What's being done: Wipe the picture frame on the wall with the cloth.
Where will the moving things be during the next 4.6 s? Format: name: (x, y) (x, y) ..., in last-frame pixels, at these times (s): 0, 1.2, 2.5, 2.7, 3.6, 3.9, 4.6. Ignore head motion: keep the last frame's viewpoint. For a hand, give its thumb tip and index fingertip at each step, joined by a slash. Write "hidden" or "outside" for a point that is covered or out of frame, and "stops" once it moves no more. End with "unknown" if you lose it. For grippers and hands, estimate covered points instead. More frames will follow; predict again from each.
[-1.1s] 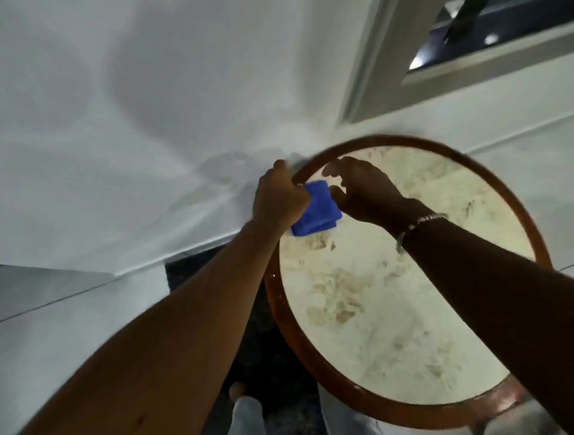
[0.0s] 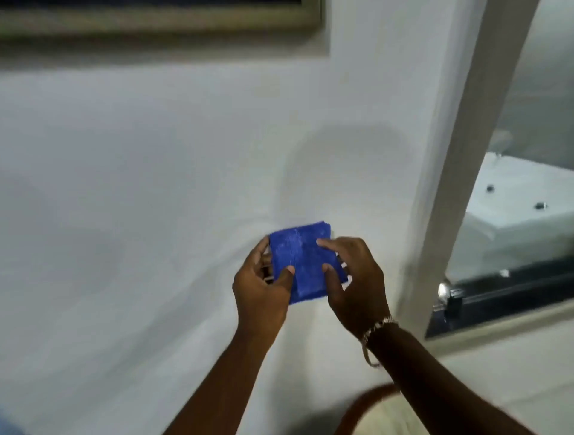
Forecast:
blue cloth: (305, 261) (237, 7) (192, 13) outside (137, 0) outside (49, 17)
left hand: (286, 263)/(269, 232) outside outside outside outside outside outside
right hand: (328, 261)/(322, 239) (196, 36)/outside (148, 27)/outside outside outside outside (6, 18)/outside

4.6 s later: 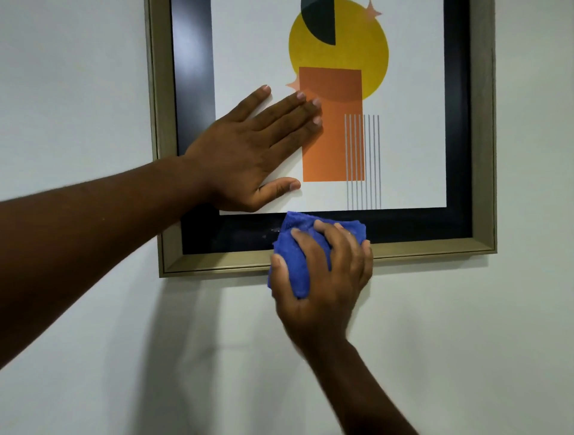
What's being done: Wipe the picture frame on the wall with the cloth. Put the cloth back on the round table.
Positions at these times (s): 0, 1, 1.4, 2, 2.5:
blue cloth: (315, 252) (261, 246) (245, 252) (415, 258) outside
left hand: (299, 177)/(316, 112) (293, 162)/(314, 110) (290, 159)/(309, 112) (370, 300)/(371, 291) outside
right hand: (287, 253)/(307, 233) (219, 245)/(242, 221) (205, 270)/(216, 242) (404, 304)/(403, 242) outside

